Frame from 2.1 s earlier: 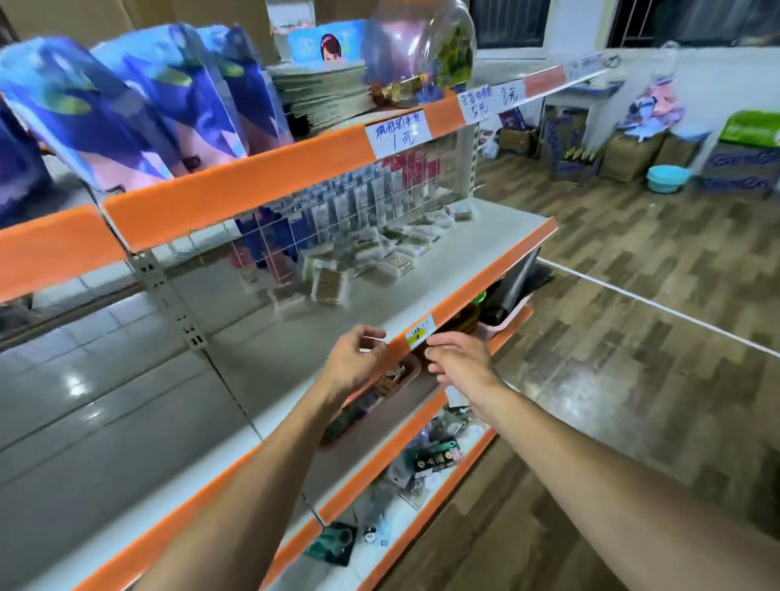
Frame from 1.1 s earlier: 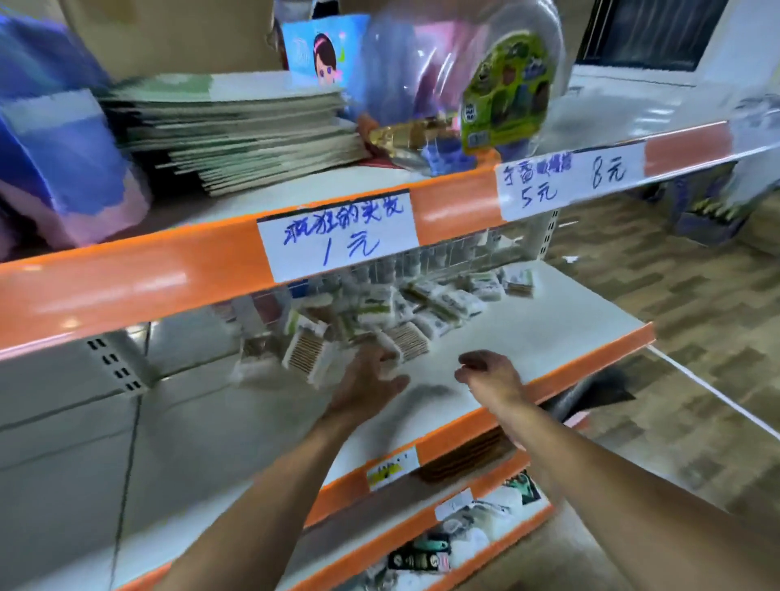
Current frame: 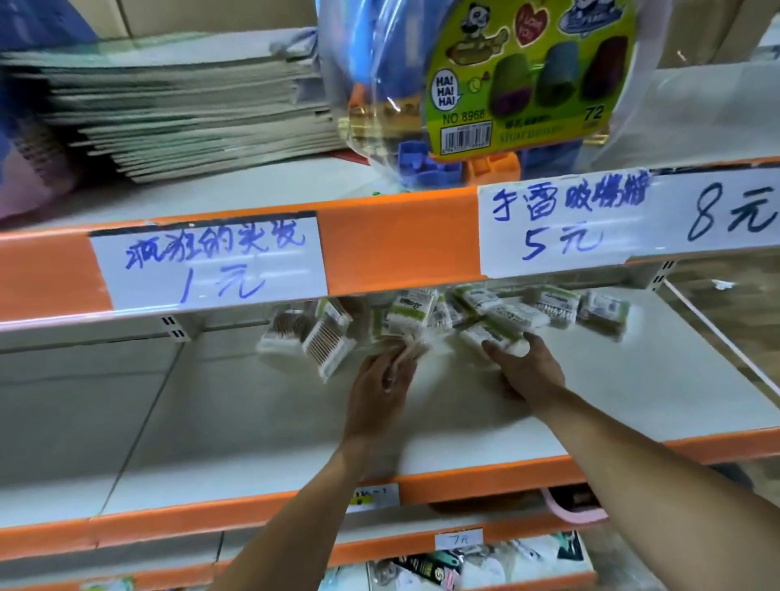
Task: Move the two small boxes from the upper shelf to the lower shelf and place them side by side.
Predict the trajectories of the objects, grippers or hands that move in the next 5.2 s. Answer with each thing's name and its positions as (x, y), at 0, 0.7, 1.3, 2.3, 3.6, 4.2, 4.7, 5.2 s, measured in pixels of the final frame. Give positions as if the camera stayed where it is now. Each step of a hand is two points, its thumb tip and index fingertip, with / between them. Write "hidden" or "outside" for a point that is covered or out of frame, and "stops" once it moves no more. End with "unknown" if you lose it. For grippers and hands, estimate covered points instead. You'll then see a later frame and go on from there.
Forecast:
green-label cotton swab pack: (406, 357) (417, 352) (363, 353) (96, 577) outside outside outside outside
green-label cotton swab pack: (492, 338) (476, 349) (437, 352) (217, 490) outside outside outside outside
left hand: (411, 362)/(409, 351) (404, 369)/(402, 370) (357, 373)/(356, 374) outside outside outside outside outside
right hand: (486, 340)/(522, 332) (476, 365)/(505, 342) (449, 363)/(454, 371) (240, 487)/(225, 481) outside outside outside outside

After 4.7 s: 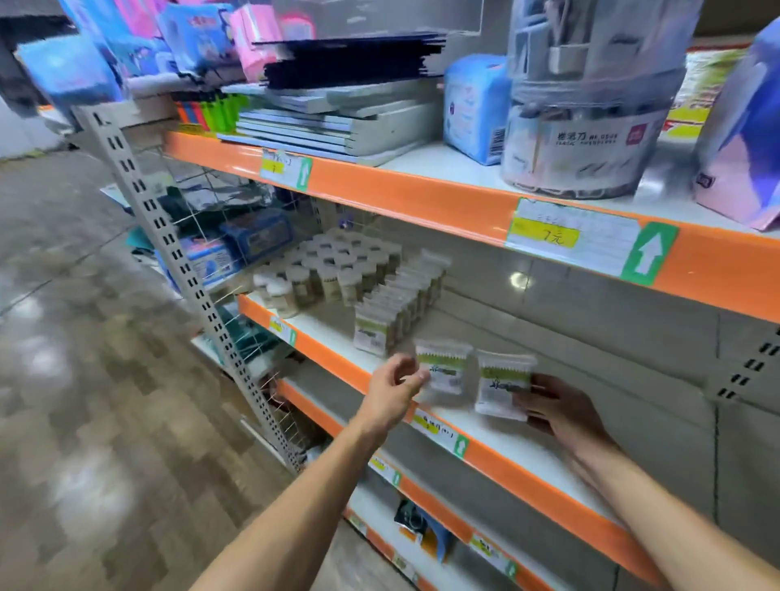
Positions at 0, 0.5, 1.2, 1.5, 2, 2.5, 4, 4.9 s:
green-label cotton swab pack: (441, 366) (483, 307) (483, 288) (478, 287) (478, 288) (478, 288) hidden hidden
green-label cotton swab pack: (503, 385) (524, 353) (504, 333) (495, 335) (488, 330) (470, 296) (458, 290) hidden
left hand: (426, 373)/(424, 367) (468, 310)/(469, 306) (468, 294)/(466, 287) (467, 294)/(465, 287) (465, 302)/(459, 292) (446, 345)/(455, 336) (506, 378)/(516, 383) outside
right hand: (513, 400)/(514, 382) (543, 377)/(546, 360) (532, 363)/(538, 347) (522, 367)/(529, 351) (514, 363)/(519, 345) (483, 319)/(498, 309) (533, 374)/(546, 367) outside

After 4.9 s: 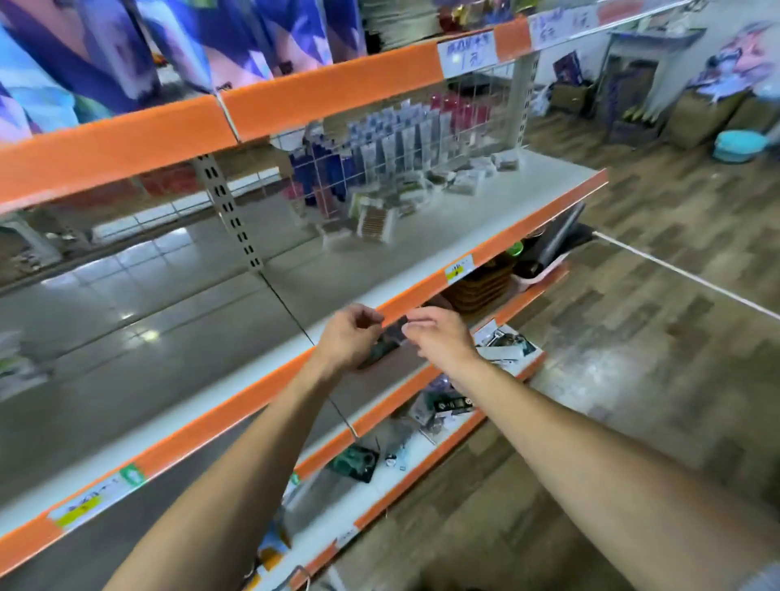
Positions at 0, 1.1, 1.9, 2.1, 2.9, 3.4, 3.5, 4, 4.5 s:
green-label cotton swab pack: (464, 182) (464, 182) (464, 182) (464, 182) (468, 178) (473, 190) (478, 190) (481, 185) (482, 199)
green-label cotton swab pack: (507, 162) (507, 162) (507, 162) (507, 162) (506, 158) (512, 155) (518, 153) (533, 160) (508, 176)
left hand: (376, 325)/(381, 321) (469, 228)/(472, 224) (489, 195)/(489, 193) (492, 190)/(484, 189) (471, 171)/(455, 178) (480, 182)/(460, 183) (486, 184)/(471, 183) (488, 183)/(477, 180) (487, 185)/(469, 189)
right hand: (405, 331)/(405, 320) (494, 223)/(490, 215) (532, 186)/(528, 181) (540, 177)/(534, 174) (514, 151)/(526, 157) (517, 158)/(526, 157) (522, 155)/(528, 157) (535, 154)/(539, 155) (514, 165)/(512, 172)

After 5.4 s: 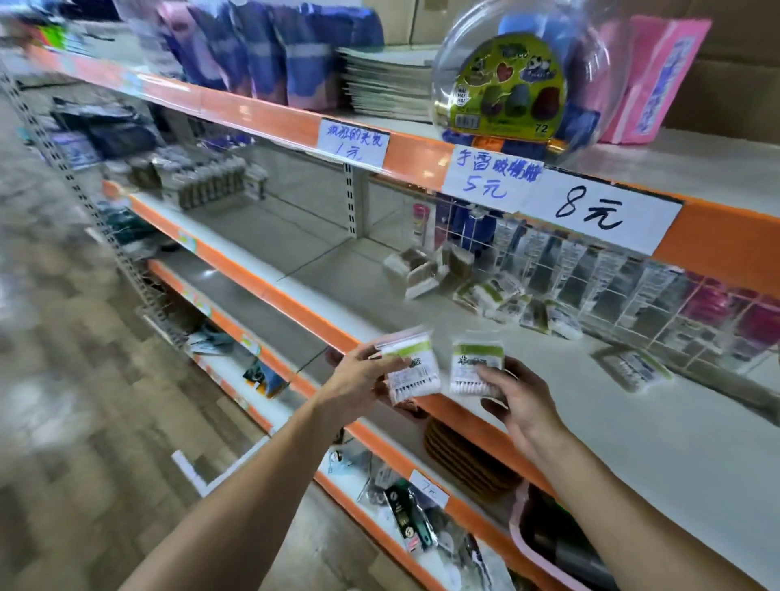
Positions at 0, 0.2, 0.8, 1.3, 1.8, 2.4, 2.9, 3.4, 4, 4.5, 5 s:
green-label cotton swab pack: (409, 366) (366, 363) (204, 338) (80, 296) (65, 252) (126, 214) (173, 202) (201, 192) (227, 183) stops
green-label cotton swab pack: (477, 367) (426, 359) (260, 329) (153, 284) (130, 242) (162, 206) (177, 189) (190, 179) (207, 177) (204, 174) (198, 171)
left hand: (408, 367)/(409, 350) (369, 369)/(364, 357) (202, 336)/(203, 330) (79, 295)/(78, 289) (66, 250)/(63, 249) (126, 216)/(126, 216) (178, 204)/(171, 199) (206, 192)/(208, 190) (229, 182)/(235, 180) (236, 179)/(237, 173) (233, 178)/(234, 173)
right hand: (475, 368)/(480, 358) (425, 369)/(428, 355) (266, 340)/(271, 322) (161, 297)/(161, 284) (136, 253)/(141, 242) (171, 220)/(180, 213) (199, 209)/(203, 202) (219, 203)/(222, 200) (236, 200)/(243, 197) stops

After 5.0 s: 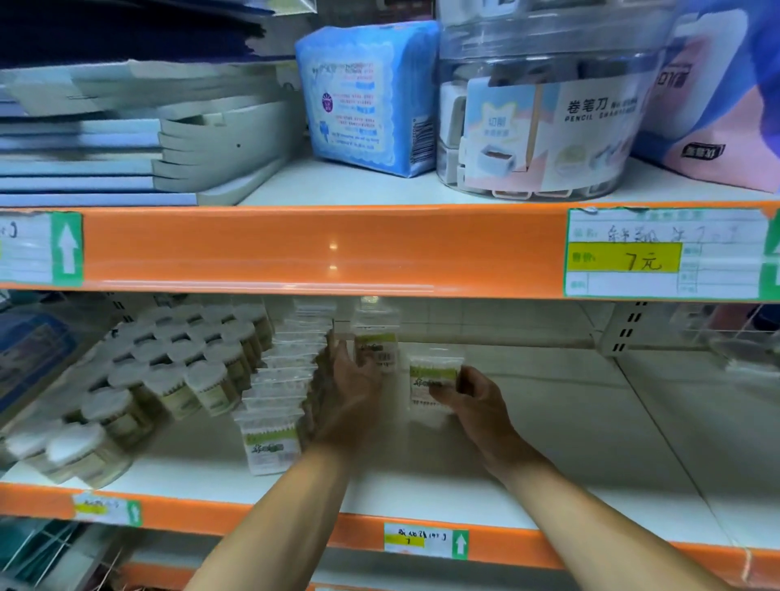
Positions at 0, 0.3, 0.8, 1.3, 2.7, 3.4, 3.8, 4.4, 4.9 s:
green-label cotton swab pack: (434, 380) (419, 361) (377, 360) stops
left hand: (376, 345)/(354, 332) (370, 372)/(368, 369) (354, 414)/(357, 397) (354, 430)/(360, 410) (750, 519)/(744, 494) outside outside outside outside
right hand: (432, 390)/(435, 374) (411, 382)/(426, 381) (375, 372)/(392, 355) (372, 363)/(395, 351) outside outside outside outside outside

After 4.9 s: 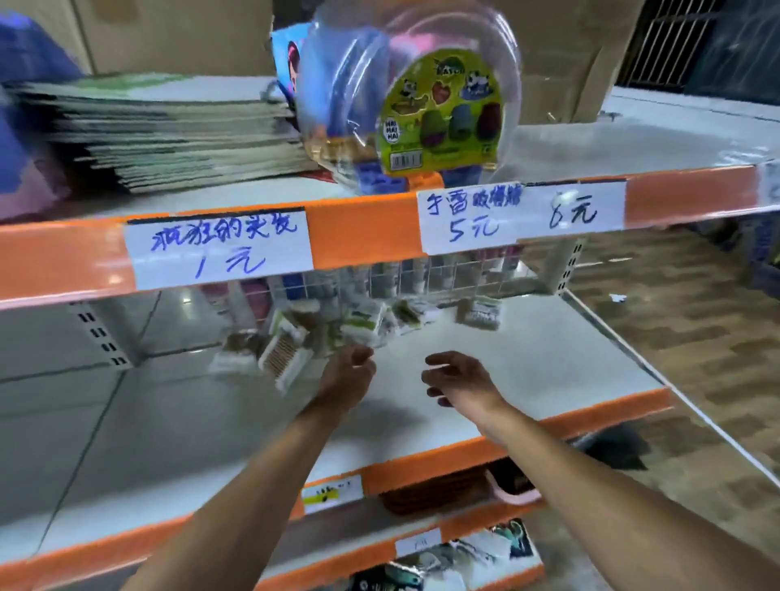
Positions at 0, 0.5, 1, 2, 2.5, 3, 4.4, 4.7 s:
green-label cotton swab pack: (363, 322) (363, 322) (363, 322) (351, 320) (340, 327) (290, 357) outside outside
green-label cotton swab pack: (386, 327) (386, 327) (386, 327) (389, 329) (390, 323) (359, 335) outside outside
left hand: (370, 360)/(376, 353) (360, 351)/(359, 352) (366, 334)/(351, 327) (359, 333)/(338, 330) (342, 328)/(325, 321) (295, 365)/(268, 349) outside outside
right hand: (425, 374)/(426, 363) (408, 366)/(408, 357) (393, 338)/(407, 318) (390, 335)/(397, 316) (391, 341)/(392, 330) (369, 356)/(365, 349) outside outside

